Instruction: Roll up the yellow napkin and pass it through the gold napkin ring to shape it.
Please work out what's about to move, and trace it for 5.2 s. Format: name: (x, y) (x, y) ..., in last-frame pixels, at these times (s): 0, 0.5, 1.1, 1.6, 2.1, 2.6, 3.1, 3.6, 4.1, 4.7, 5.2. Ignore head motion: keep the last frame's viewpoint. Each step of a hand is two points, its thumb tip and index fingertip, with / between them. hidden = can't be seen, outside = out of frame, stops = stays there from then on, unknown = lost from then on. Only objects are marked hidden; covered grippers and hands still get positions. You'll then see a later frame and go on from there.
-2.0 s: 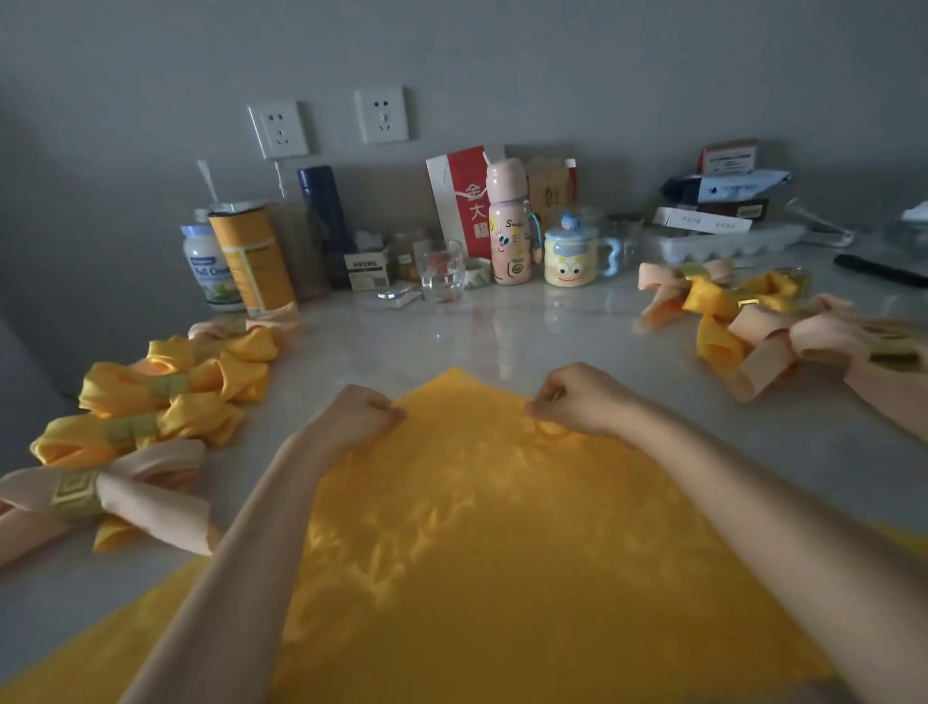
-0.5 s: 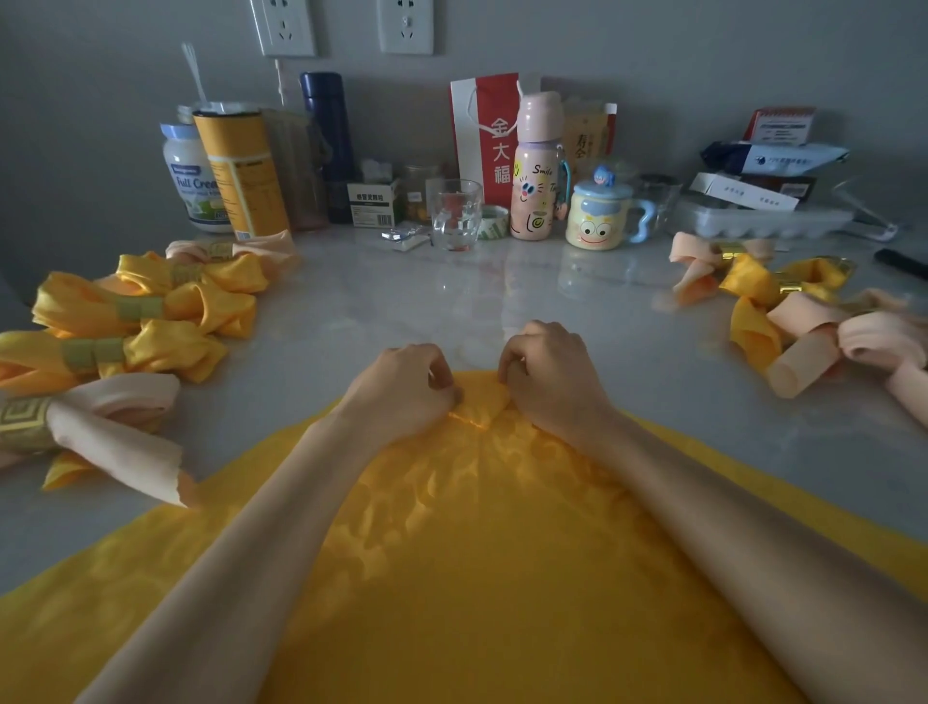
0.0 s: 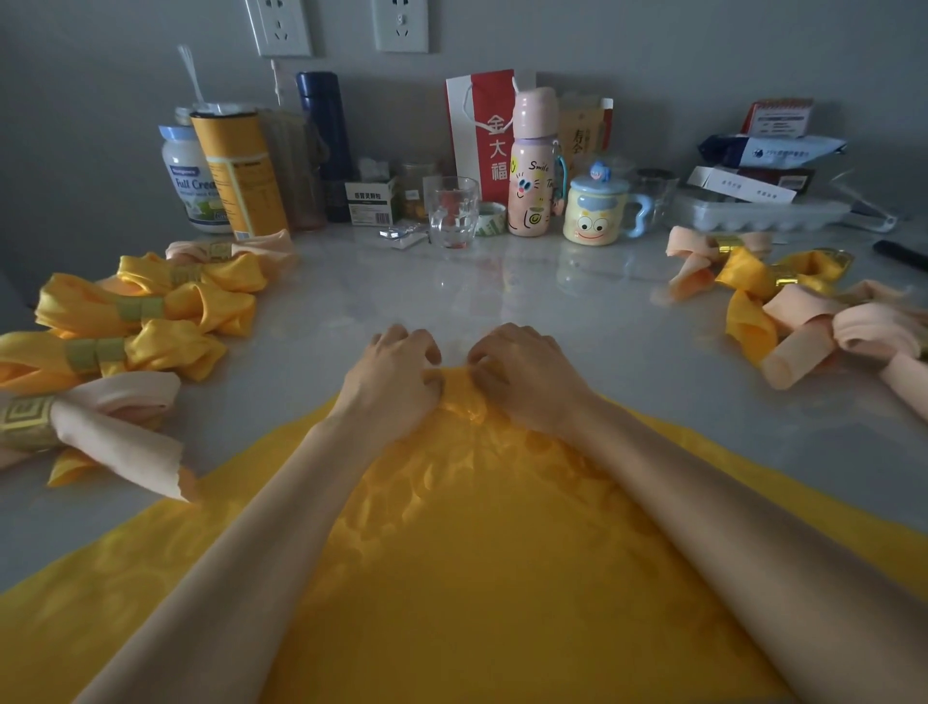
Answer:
yellow satin napkin: (478, 559) (476, 550) (473, 552) (471, 555) (468, 552) (472, 559) (452, 552) (455, 534) (462, 519) stops
left hand: (435, 367)/(440, 347) (448, 359)/(443, 355) (425, 370)/(451, 360) (439, 396)/(444, 384) (441, 377)/(449, 349) (445, 397)/(444, 401) (438, 404)/(448, 378) (427, 390)/(445, 383) (459, 383)/(444, 382) (448, 398)/(445, 402) (443, 403)/(439, 380)
right hand: (476, 362)/(467, 358) (474, 364)/(469, 363) (488, 366)/(475, 361) (481, 369)/(476, 376) (471, 381)/(468, 377) (483, 392)/(464, 402) (456, 383)/(441, 385) (492, 398)/(481, 383) (500, 398)/(501, 408) (491, 386)/(488, 355) (536, 401)/(525, 391)

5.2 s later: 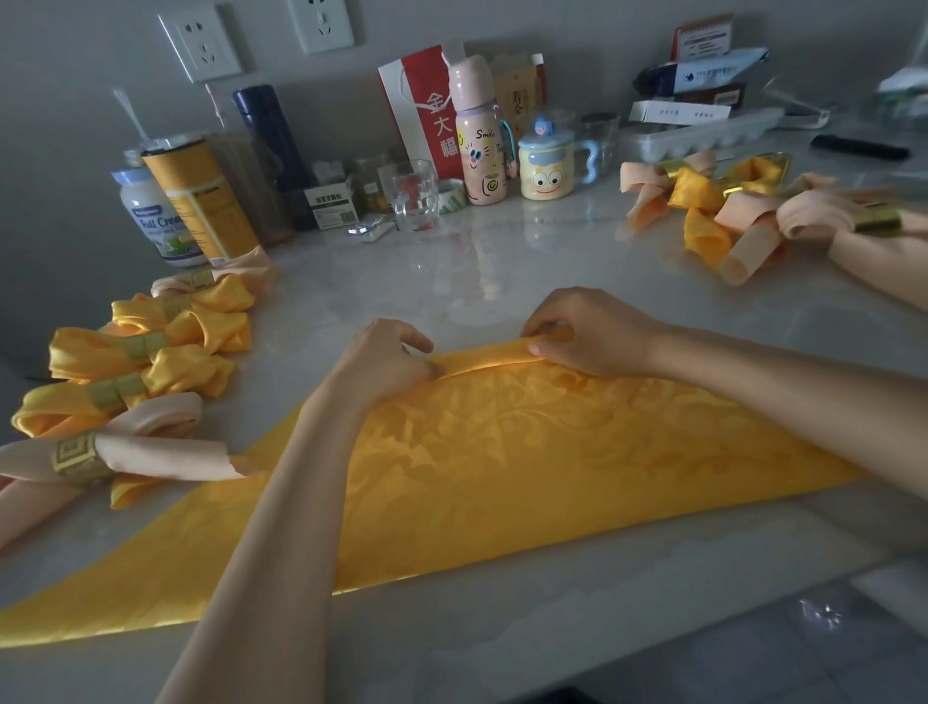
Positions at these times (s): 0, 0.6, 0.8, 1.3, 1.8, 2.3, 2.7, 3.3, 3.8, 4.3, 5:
yellow satin napkin: (486, 457) (481, 466) (483, 471) (488, 462) (489, 456) (488, 440) (477, 469) (506, 434) (482, 445) (498, 458) (512, 447)
left hand: (444, 365)/(436, 347) (451, 361)/(426, 399) (448, 374)/(424, 403) (449, 394)/(442, 407) (439, 359)/(435, 380) (483, 362)/(482, 378) (450, 375)/(468, 392) (459, 378)/(471, 378) (433, 318)/(448, 325) (482, 388)/(473, 408) (463, 403)/(465, 401)
right hand: (526, 344)/(515, 338) (507, 362)/(546, 372) (456, 350)/(462, 351) (514, 361)/(511, 326) (566, 371)/(558, 366) (622, 369)/(581, 365) (461, 405)/(464, 373) (576, 367)/(574, 329) (553, 375)/(529, 373) (541, 376)/(527, 390) (638, 388)/(615, 332)

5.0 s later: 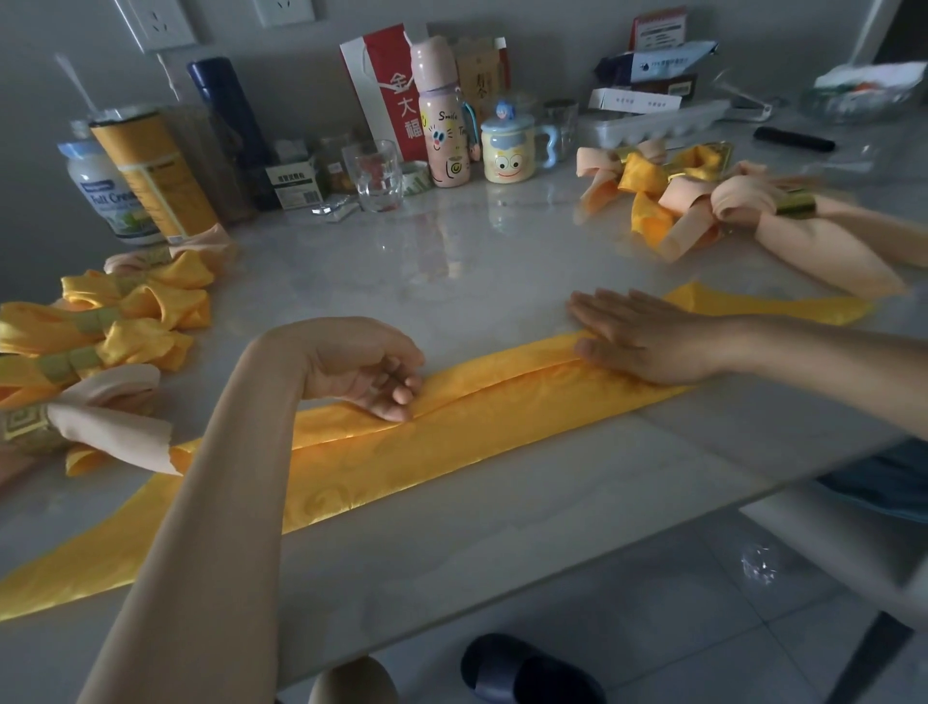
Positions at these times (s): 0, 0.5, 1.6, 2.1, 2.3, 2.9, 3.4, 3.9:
yellow satin napkin: (464, 411) (459, 410) (469, 407) (478, 403) (465, 407) (455, 429) (467, 434) (468, 431)
left hand: (417, 370)/(419, 367) (416, 333)/(424, 343) (448, 367)/(461, 379) (450, 367)/(462, 376) (447, 350)/(455, 360) (427, 357)/(440, 347) (423, 400)/(413, 388) (418, 408)/(385, 382)
right hand: (576, 352)/(563, 305) (501, 361)/(481, 351) (502, 374)/(493, 323) (536, 329)/(526, 317) (498, 372)/(478, 359) (521, 381)/(515, 395) (517, 375)/(511, 397) (503, 402)/(509, 409)

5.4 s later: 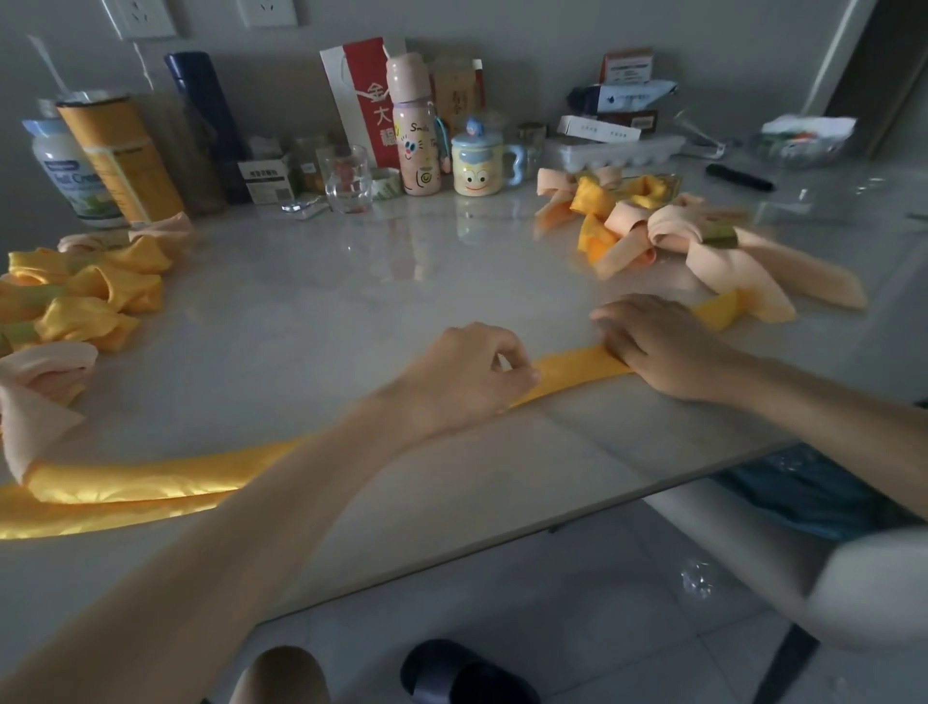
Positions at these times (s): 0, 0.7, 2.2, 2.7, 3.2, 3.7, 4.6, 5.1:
yellow satin napkin: (544, 377) (492, 419) (438, 383) (420, 386) (392, 417) (373, 426) (409, 390) (437, 360)
left hand: (536, 370)/(531, 377) (519, 341)/(532, 372) (367, 364)/(362, 374) (375, 379)/(336, 384) (344, 313)/(331, 316) (311, 350)/(293, 373) (392, 354)/(385, 338) (396, 366)/(398, 348)
right hand: (603, 329)/(594, 318) (479, 405)/(476, 407) (492, 307)/(489, 310) (514, 340)/(476, 323) (439, 334)/(407, 318) (413, 338)/(412, 344) (413, 376)/(435, 364) (448, 352)/(457, 350)

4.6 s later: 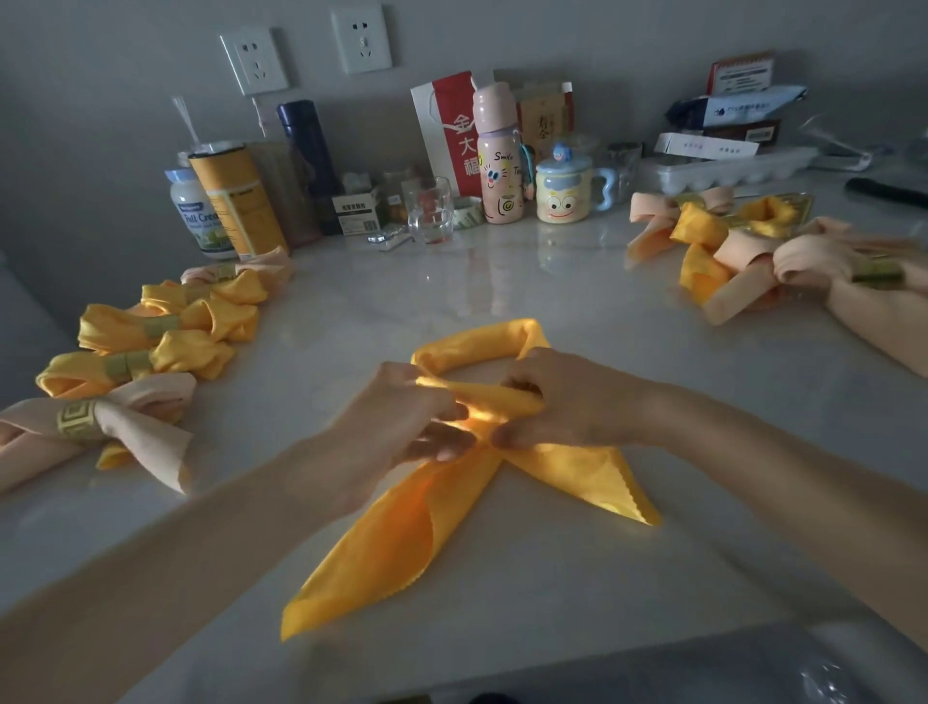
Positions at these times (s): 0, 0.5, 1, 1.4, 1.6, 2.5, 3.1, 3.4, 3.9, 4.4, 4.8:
yellow satin napkin: (478, 428) (510, 399) (509, 392) (504, 377) (505, 365) (463, 342) stops
gold patterned napkin ring: (796, 203) (796, 203) (796, 203) (796, 203) (796, 203) (796, 203) (783, 210) (799, 199) (886, 182) (688, 198) (605, 318)
left hand: (460, 409)/(454, 389) (464, 422)/(467, 400) (441, 366)/(482, 339) (451, 344)/(431, 326) (499, 399)/(476, 405) (720, 261)/(708, 237) (812, 227)/(794, 220) (829, 218)/(821, 204) (813, 295)/(794, 275) (717, 239)/(707, 182) (630, 340)/(615, 250)
right hand: (482, 435)/(507, 421) (523, 410)/(532, 409) (525, 406)/(491, 349) (526, 379)/(526, 358) (513, 370)/(526, 355) (817, 208)/(804, 221) (787, 215)/(779, 214) (799, 208)/(802, 214) (851, 211)/(894, 209) (671, 213)/(654, 221) (612, 314)/(596, 335)

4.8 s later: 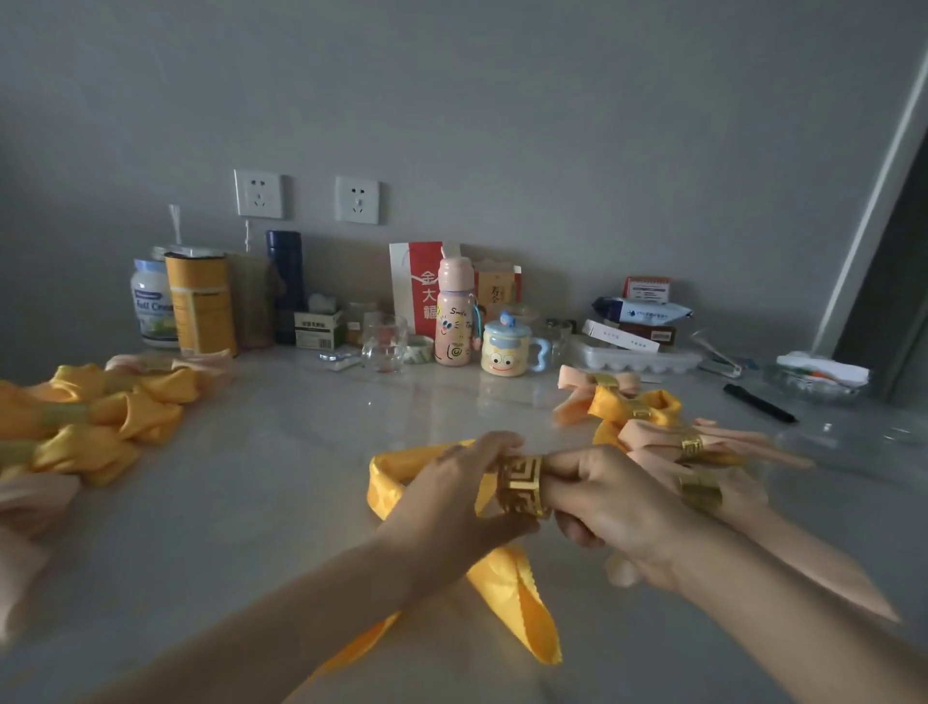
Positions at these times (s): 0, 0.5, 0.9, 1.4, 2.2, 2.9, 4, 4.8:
yellow satin napkin: (493, 566) (407, 511) (393, 518) (392, 520) (434, 533) (421, 541) (423, 540) (396, 578)
gold patterned napkin ring: (522, 486) (539, 532) (542, 580) (524, 570) (491, 535) (467, 529) (464, 546) (488, 525)
left hand: (541, 513)/(535, 428) (502, 577)/(536, 522) (492, 554)/(513, 548) (522, 599)/(538, 507) (499, 563)/(506, 498) (465, 545)/(482, 490) (493, 491)/(480, 454) (443, 509)/(458, 512)
right hand: (528, 484)/(512, 503) (535, 529)/(514, 531) (544, 585)/(521, 601) (536, 573)/(512, 595) (521, 561)/(498, 557) (502, 523)/(476, 538) (469, 549)/(447, 551) (477, 535)/(466, 504)

